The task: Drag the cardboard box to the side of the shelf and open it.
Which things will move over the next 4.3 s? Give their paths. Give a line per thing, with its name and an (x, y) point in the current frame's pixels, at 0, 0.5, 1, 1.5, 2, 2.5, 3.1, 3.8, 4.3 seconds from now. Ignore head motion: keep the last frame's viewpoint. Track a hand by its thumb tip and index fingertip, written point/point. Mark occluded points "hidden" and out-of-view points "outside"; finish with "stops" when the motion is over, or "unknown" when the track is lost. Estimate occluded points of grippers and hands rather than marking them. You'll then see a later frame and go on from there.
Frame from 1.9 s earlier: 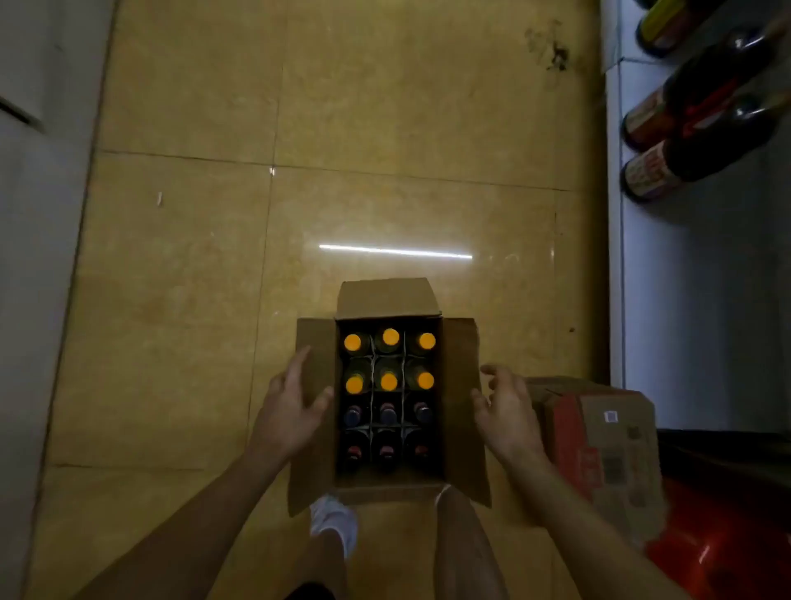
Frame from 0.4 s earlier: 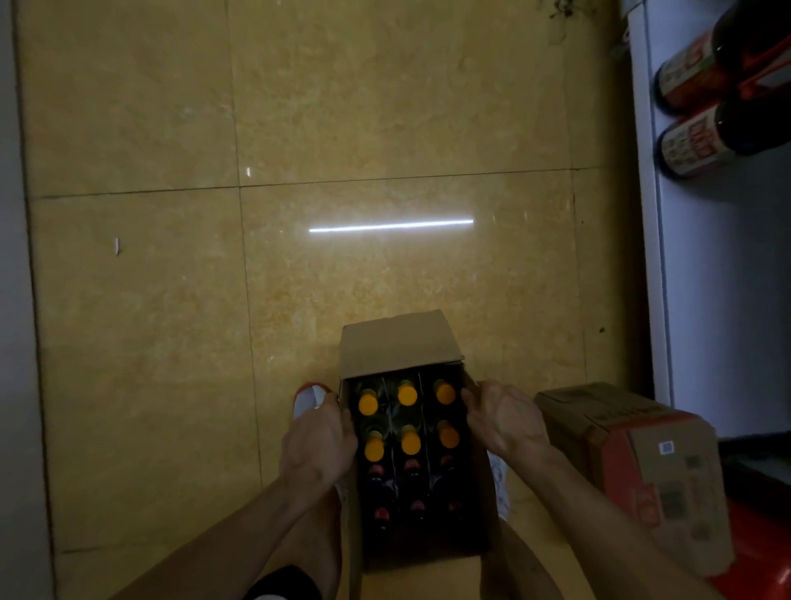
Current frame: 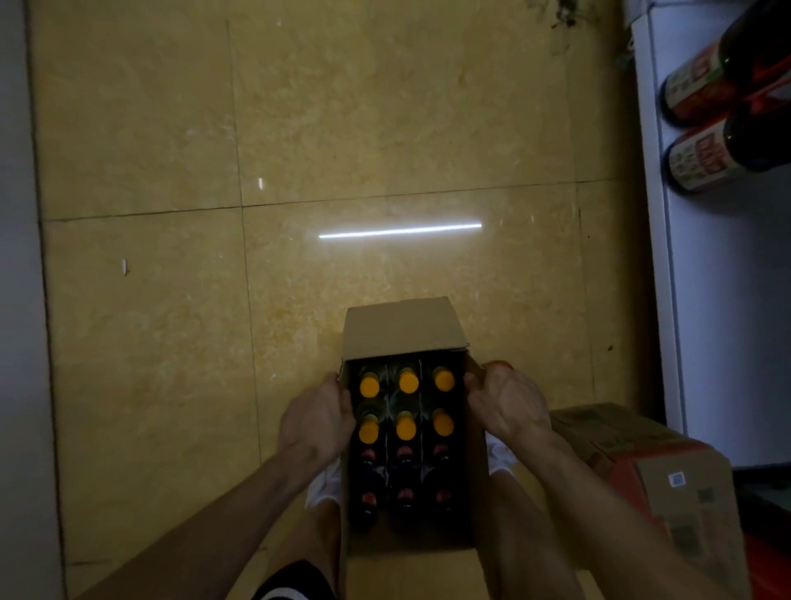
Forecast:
open cardboard box of bottles: (407, 445) (436, 381) (432, 310) (434, 238) (460, 146) (455, 53) outside outside outside
left hand: (344, 381)/(341, 382) (371, 317)/(361, 320) (367, 245)/(361, 255) (376, 174)/(372, 188) (398, 78)/(387, 94) outside/(383, 6) outside outside outside
right hand: (480, 376)/(477, 395) (503, 311)/(514, 339) (501, 241)/(505, 267) (503, 167)/(510, 191) (526, 74)/(542, 89) outside outside outside outside

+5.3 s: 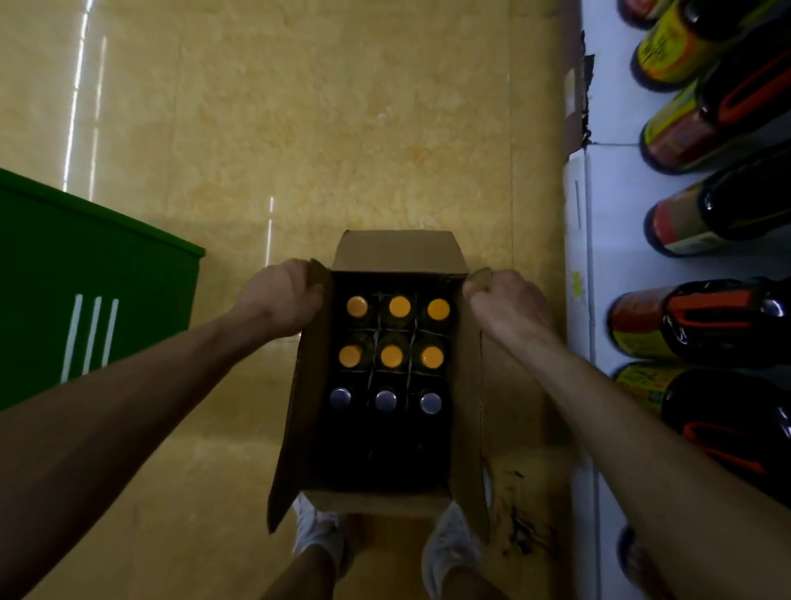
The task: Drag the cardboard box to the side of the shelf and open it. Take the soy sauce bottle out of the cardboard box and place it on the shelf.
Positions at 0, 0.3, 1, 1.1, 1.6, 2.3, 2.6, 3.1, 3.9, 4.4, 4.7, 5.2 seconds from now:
open cardboard box of bottles: (389, 377) (389, 336) (392, 317) (392, 318) (396, 320) (393, 315) stops
soy sauce bottle with white label: (434, 394) (434, 394) (434, 394) (434, 394) (434, 394) (434, 394) (434, 394) (434, 394) (430, 407) (443, 401) (428, 368) (443, 369)
left hand: (317, 283)/(312, 281) (307, 239)/(304, 248) (326, 223)/(308, 216) (326, 248)/(309, 223) (318, 389)/(294, 323) (330, 408)/(326, 361) (348, 438)/(321, 365) (398, 420)/(406, 388) (422, 408)/(450, 362) (456, 406)/(453, 360) (456, 377)/(435, 334) (449, 404)/(408, 303)
right hand: (472, 279)/(477, 301) (461, 213)/(475, 230) (467, 210)/(480, 213) (470, 228)/(484, 217) (506, 381)/(501, 300) (462, 399)/(459, 382) (458, 420)/(466, 363) (439, 396)/(429, 363) (421, 394)/(424, 374) (449, 381)/(444, 346) (430, 421)/(441, 316) (426, 402)/(429, 343)

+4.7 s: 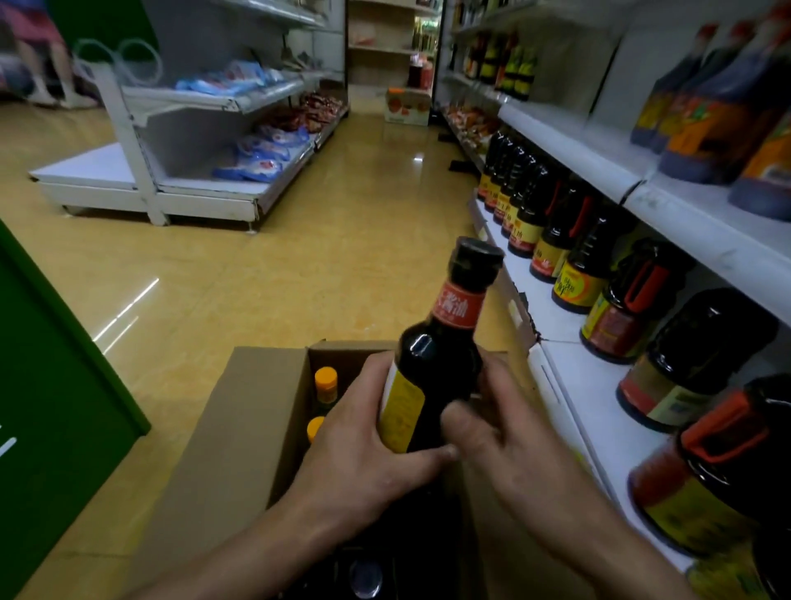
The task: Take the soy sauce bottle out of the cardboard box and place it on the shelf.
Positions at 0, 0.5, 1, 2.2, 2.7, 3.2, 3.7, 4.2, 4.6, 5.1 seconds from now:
soy sauce bottle with white label: (433, 377) (451, 354) (457, 319) hidden hidden hidden hidden hidden hidden hidden
left hand: (465, 443)/(436, 357) (460, 472)/(406, 321) (484, 421)/(436, 338) unknown
right hand: (442, 408)/(442, 326) (434, 393)/(435, 303) (437, 366)/(447, 284) unknown

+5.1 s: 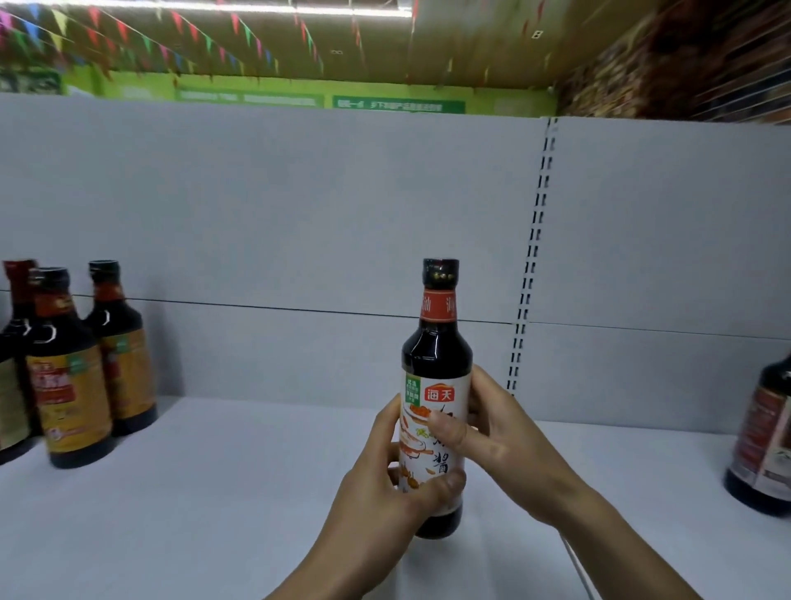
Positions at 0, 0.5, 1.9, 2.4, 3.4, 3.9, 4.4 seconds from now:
soy sauce bottle with white label: (435, 402) (459, 411) (495, 364) (495, 364) (501, 368) (506, 393) hidden
left hand: (467, 476)/(420, 391) (486, 477)/(448, 398) (512, 439)/(488, 393) (501, 435)/(485, 391) (489, 437)/(447, 375) (328, 490)/(294, 412) unknown
right hand: (425, 416)/(426, 373) (445, 424)/(451, 387) (483, 429)/(493, 405) (478, 419)/(494, 399) (493, 426)/(509, 417) (343, 465)/(337, 442) unknown

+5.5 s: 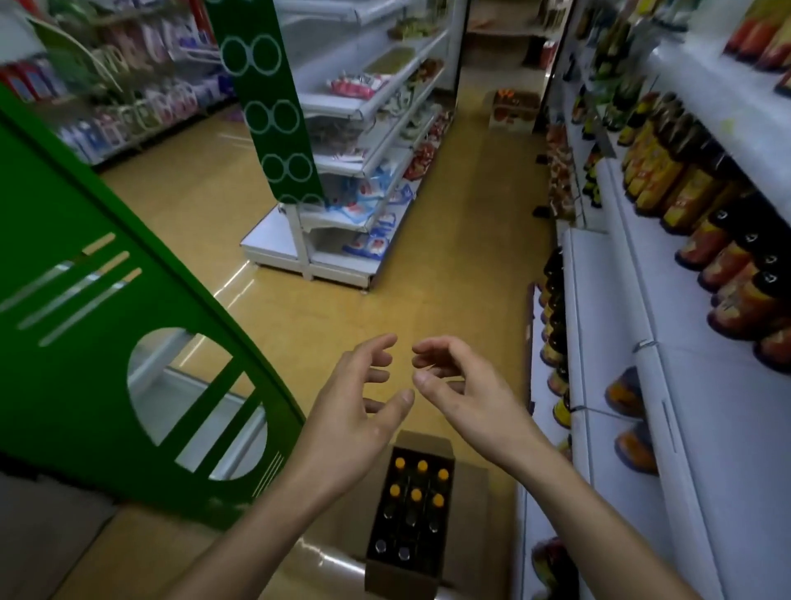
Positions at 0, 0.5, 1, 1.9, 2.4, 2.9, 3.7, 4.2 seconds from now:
soy sauce bottle with white label: (404, 550) (404, 550) (404, 550) (402, 558) (401, 558) (401, 549) (406, 528) (411, 512)
left hand: (411, 387)/(395, 328) (400, 451)/(397, 409) (397, 509)/(401, 479) (391, 534)/(402, 504) (393, 546)/(405, 513) (402, 563)/(412, 520) (418, 549)/(416, 517) (416, 538)/(411, 497)
right hand: (417, 369)/(412, 345) (413, 438)/(410, 422) (401, 502)/(399, 489) (413, 557)/(394, 545) (398, 559)/(396, 545) (405, 532)/(402, 525) (407, 510)/(410, 493) (410, 510)/(420, 484)

